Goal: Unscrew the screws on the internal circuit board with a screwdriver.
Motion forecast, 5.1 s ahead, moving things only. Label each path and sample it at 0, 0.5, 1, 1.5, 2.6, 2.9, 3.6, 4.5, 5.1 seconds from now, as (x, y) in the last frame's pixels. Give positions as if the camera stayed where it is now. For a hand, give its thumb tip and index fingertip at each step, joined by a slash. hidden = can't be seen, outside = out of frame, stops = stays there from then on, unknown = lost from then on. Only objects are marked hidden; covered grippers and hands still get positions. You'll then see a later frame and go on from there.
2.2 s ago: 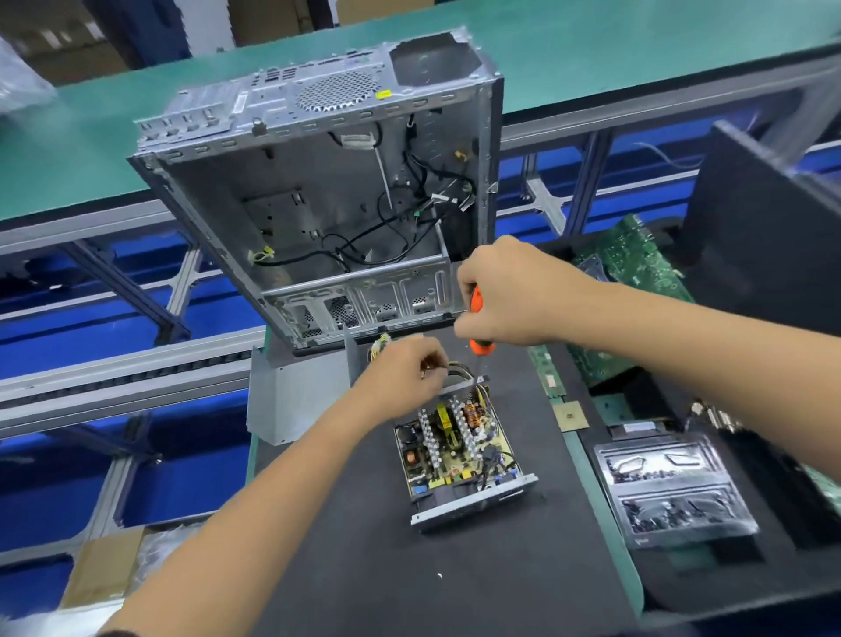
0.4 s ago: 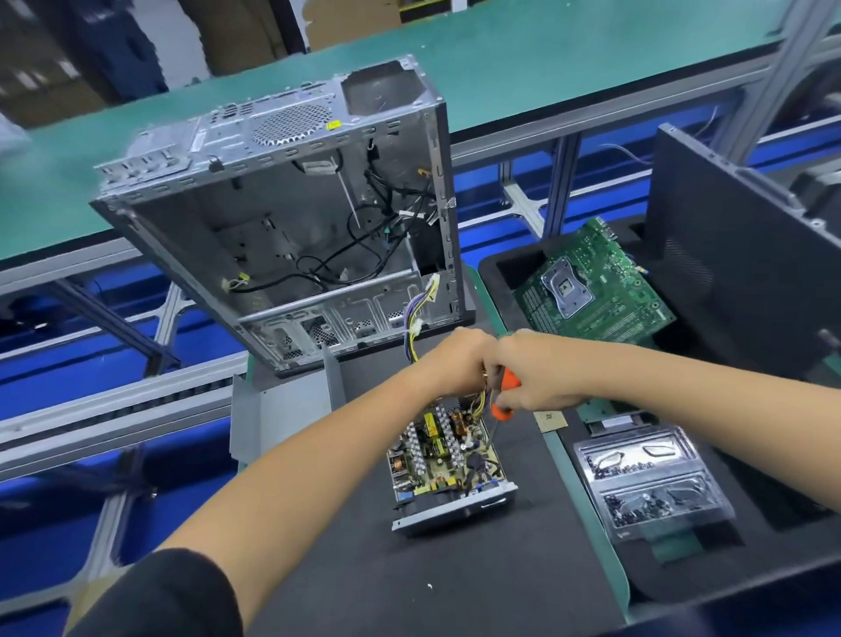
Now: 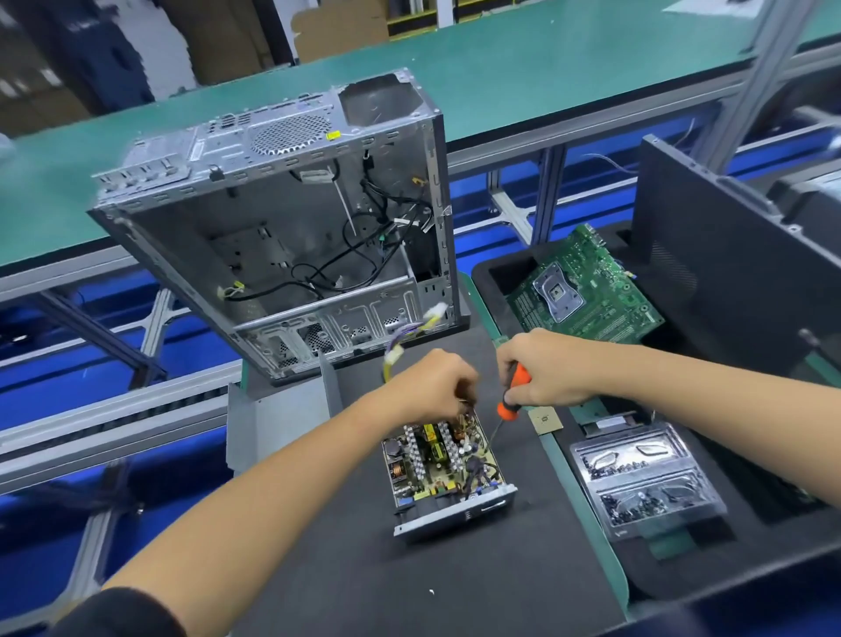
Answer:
orange and black screwdriver: (510, 405) (494, 402) (490, 404) (473, 363) (466, 383) (466, 383) (463, 381) (465, 379) (458, 379)
left hand: (463, 407)/(463, 405) (431, 409)/(431, 413) (476, 397)/(448, 385) (456, 411)/(452, 402) (453, 409)/(451, 402) (453, 409)/(460, 396) (454, 409)/(451, 399) stops
right hand: (501, 396)/(504, 383) (493, 388)/(501, 388) (465, 394)/(492, 381) (470, 348)/(478, 348) (456, 358)/(476, 356) (448, 362)/(478, 359) (427, 347)/(468, 352) (475, 369)/(460, 370) (458, 372)/(452, 362)

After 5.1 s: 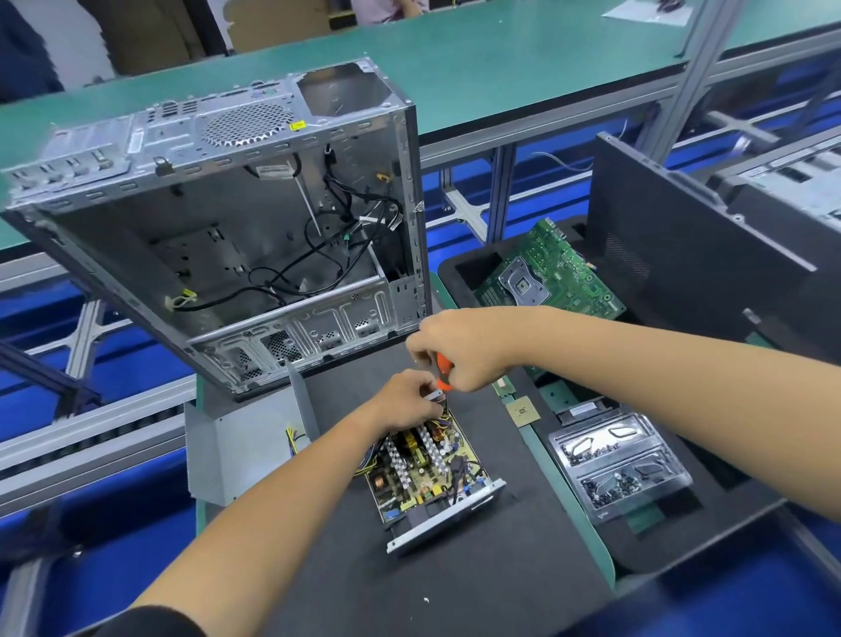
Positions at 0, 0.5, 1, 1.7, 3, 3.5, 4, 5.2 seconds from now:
orange and black screwdriver: (443, 380) (443, 384) (448, 380) (453, 379) (460, 378) (466, 377) (479, 365) (486, 333)
left hand: (438, 408)/(434, 402) (438, 409)/(437, 400) (438, 409)/(434, 403) (437, 408)/(437, 402) (438, 409)/(438, 402) (440, 408)/(440, 401) (449, 410)/(451, 378) (442, 396)/(445, 386)
right hand: (443, 372)/(436, 363) (415, 365)/(446, 353) (441, 356)/(438, 353) (434, 350)/(444, 347) (442, 344)/(458, 342) (456, 349)/(473, 350) (475, 329)/(491, 336) (496, 284)/(503, 299)

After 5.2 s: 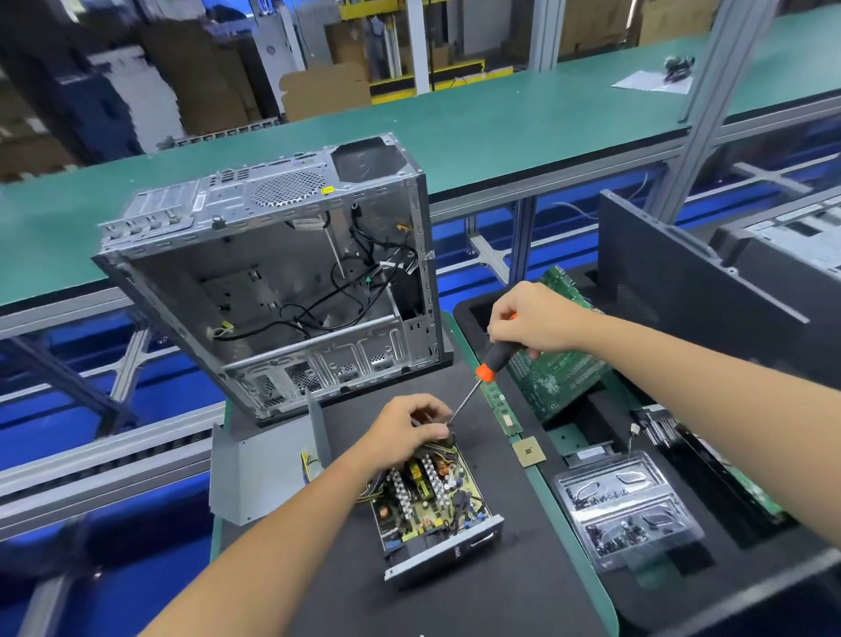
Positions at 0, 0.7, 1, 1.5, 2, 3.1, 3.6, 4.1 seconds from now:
orange and black screwdriver: (488, 372) (507, 411) (500, 410) (517, 409) (360, 373) (293, 421) (445, 433) (492, 481)
small screw: (447, 424) hidden hidden hidden (296, 426) (264, 514) hidden hidden
left hand: (446, 431)/(449, 421) (479, 465)/(474, 452) (476, 449)/(481, 453) (486, 442)/(492, 448) (289, 433)/(293, 431) (259, 514)/(265, 513) (433, 454)/(404, 462) (487, 510)/(505, 500)
right hand: (497, 327)/(503, 341) (497, 379)/(515, 375) (483, 376)/(498, 370) (516, 405)/(533, 382) (366, 363)/(392, 353) (288, 421)/(316, 393) (434, 414)/(445, 402) (481, 458)/(495, 452)

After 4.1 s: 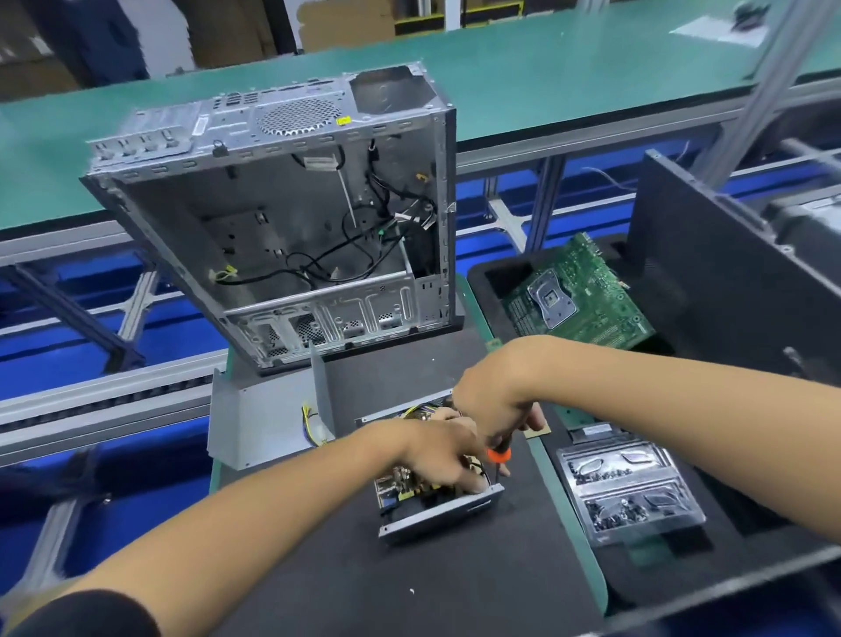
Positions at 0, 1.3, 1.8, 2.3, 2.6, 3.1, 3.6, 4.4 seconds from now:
orange and black screwdriver: (498, 452) (493, 433) (493, 436) (492, 438) (495, 437) (492, 439) (500, 439) (475, 448)
left hand: (488, 479)/(507, 470) (457, 461)/(467, 468) (489, 466)/(485, 464) (484, 460)/(487, 464) (488, 461)/(487, 463) (485, 459)/(485, 464) (467, 456)/(466, 468) (468, 455)/(476, 455)
right hand: (488, 427)/(504, 422) (491, 406)/(505, 413) unknown

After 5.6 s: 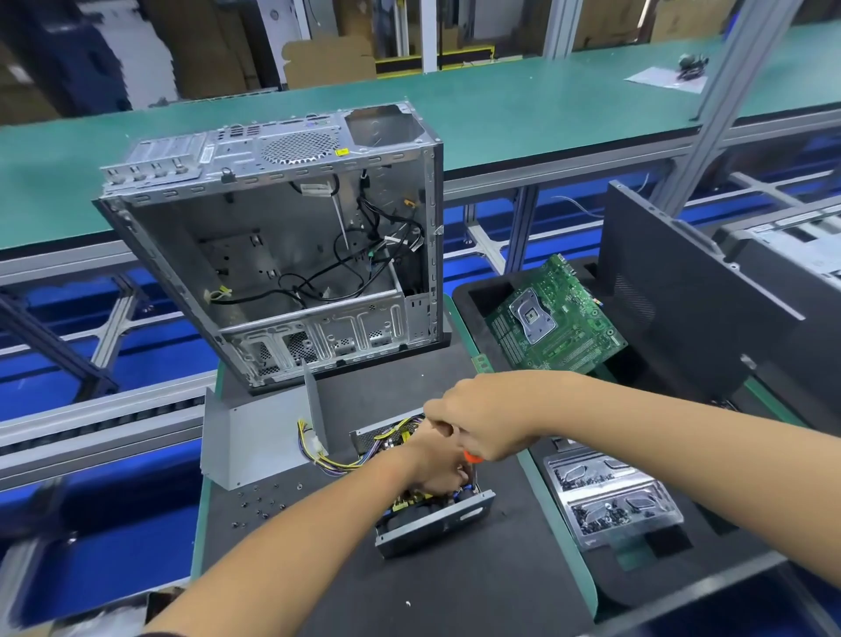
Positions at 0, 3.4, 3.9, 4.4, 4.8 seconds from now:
orange and black screwdriver: (470, 454) (497, 436) (497, 442) (499, 444) (499, 465)
right hand: (463, 430)/(452, 429) (486, 449)/(481, 438) (480, 454)/(493, 447) (487, 454)/(484, 444) (526, 448)/(500, 472)

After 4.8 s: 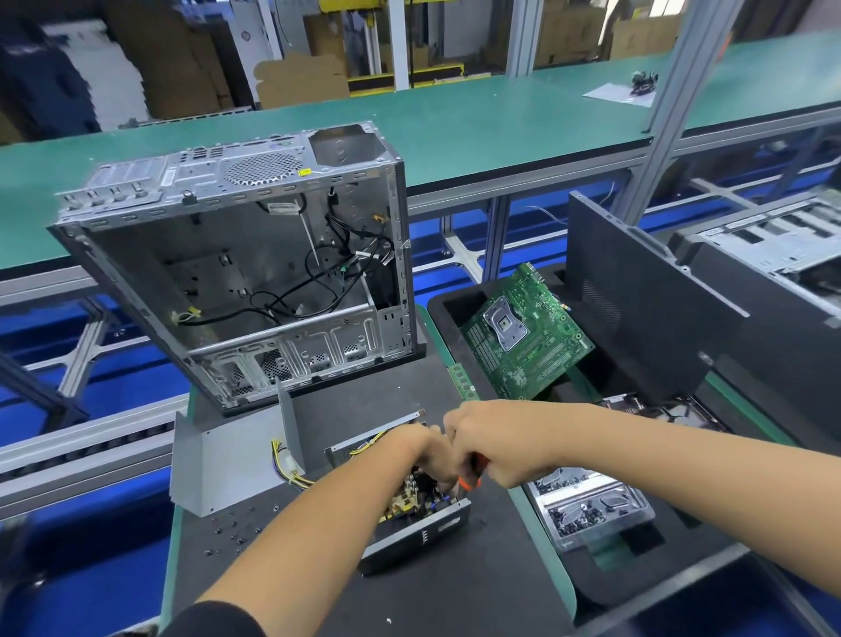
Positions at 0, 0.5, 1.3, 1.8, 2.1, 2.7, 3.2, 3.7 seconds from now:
orange and black screwdriver: (470, 473) (478, 464) (489, 436) (488, 417) (464, 349) (304, 373) (251, 403) (290, 400)
small screw: hidden hidden hidden hidden (436, 403) (240, 427) (231, 518) (271, 509)
left hand: (451, 479)/(452, 485) (457, 488)/(457, 483) (456, 489)/(459, 490) (477, 486)/(473, 480) (440, 413)/(431, 415) (240, 423)/(230, 439) (219, 520)/(228, 521) (256, 516)/(262, 511)
right hand: (495, 454)/(471, 479) (491, 451)/(478, 467) (499, 428)/(489, 435) (495, 404)/(487, 409) (475, 333)/(463, 331) (316, 383)/(331, 366) (264, 409)/(282, 392) (302, 410)/(317, 396)

